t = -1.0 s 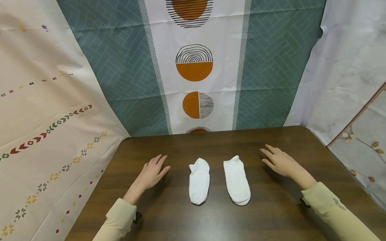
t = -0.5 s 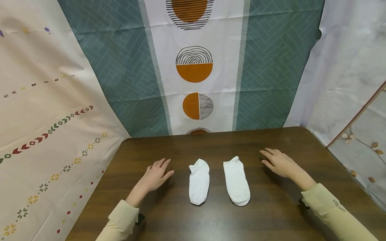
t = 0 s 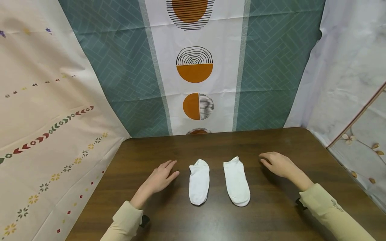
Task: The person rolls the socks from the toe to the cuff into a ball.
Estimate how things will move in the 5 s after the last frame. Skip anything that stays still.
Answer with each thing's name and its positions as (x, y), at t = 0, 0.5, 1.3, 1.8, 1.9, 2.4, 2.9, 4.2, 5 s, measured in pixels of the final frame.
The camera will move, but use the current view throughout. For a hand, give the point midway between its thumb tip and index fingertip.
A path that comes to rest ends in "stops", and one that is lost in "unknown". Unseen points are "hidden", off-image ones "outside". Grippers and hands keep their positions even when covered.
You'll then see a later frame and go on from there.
left hand: (175, 167) (178, 166) (182, 171) (186, 174) (187, 175) (192, 177) (198, 178) (209, 182) (217, 187)
right hand: (259, 158) (259, 158) (257, 160) (254, 161) (253, 162) (252, 162) (248, 163) (245, 165) (240, 165)

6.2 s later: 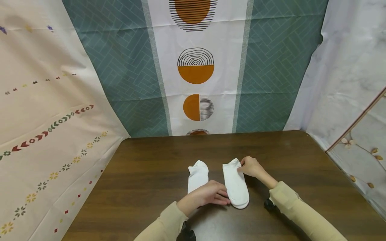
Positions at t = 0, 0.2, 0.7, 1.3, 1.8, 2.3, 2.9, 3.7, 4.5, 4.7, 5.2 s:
right hand: (238, 170) (239, 170) (239, 170) (236, 168) (236, 167) (237, 166) (237, 166) (235, 162) (233, 159) stops

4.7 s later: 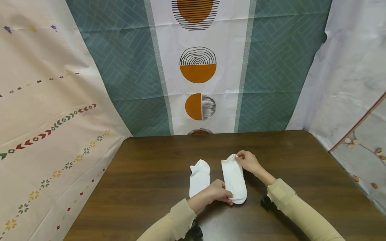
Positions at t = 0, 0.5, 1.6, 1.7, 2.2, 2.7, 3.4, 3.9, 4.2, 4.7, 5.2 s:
white ankle sock: (234, 179) (234, 180) (232, 180) (231, 180) (229, 180) (227, 180) (225, 180) (223, 180) (223, 180) (220, 179) (218, 179)
left hand: (230, 196) (231, 197) (227, 197) (226, 197) (224, 198) (223, 199) (220, 198) (217, 199) (216, 199) (214, 198) (212, 198)
right hand: (234, 158) (235, 158) (231, 159) (231, 159) (229, 158) (227, 159) (225, 158) (224, 158) (223, 159) (220, 158) (219, 158)

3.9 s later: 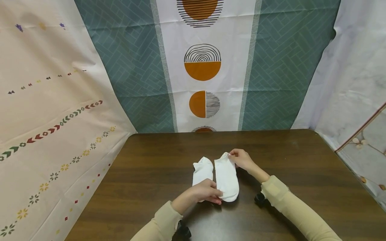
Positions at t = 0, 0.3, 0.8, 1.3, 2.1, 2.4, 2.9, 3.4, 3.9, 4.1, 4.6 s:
white ankle sock: (226, 177) (226, 178) (223, 176) (221, 176) (218, 177) (216, 177) (213, 175) (209, 177) (209, 179) (209, 180) (207, 181)
left hand: (220, 196) (218, 196) (216, 195) (215, 195) (211, 193) (209, 192) (205, 190) (201, 191) (201, 194) (202, 195) (199, 198)
right hand: (227, 156) (226, 157) (224, 156) (222, 156) (219, 157) (218, 157) (216, 156) (212, 157) (211, 158) (210, 159) (208, 161)

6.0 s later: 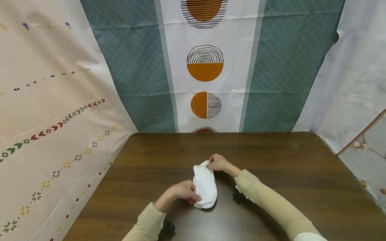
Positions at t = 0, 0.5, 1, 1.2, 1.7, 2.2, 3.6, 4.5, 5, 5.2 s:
white ankle sock: (195, 179) (205, 186) (207, 185) stops
left hand: (195, 202) (195, 202) (197, 197) (199, 194) (200, 188) (199, 187) (200, 185) (196, 192) stops
right hand: (208, 167) (213, 166) (212, 162) (205, 163) (199, 169) (200, 170) (210, 163) (213, 164) stops

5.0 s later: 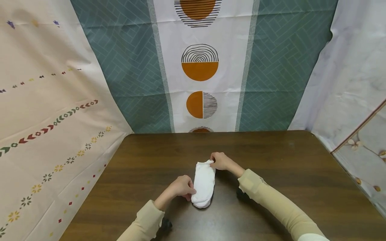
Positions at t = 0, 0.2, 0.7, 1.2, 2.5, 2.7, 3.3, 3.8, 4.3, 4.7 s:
left hand: (192, 194) (192, 195) (200, 199) (201, 200) (199, 184) (198, 185) (195, 188) (195, 190) (198, 206) (200, 207)
right hand: (210, 165) (210, 165) (209, 164) (209, 162) (213, 166) (213, 168) (212, 175) (211, 178) (208, 187) (209, 198)

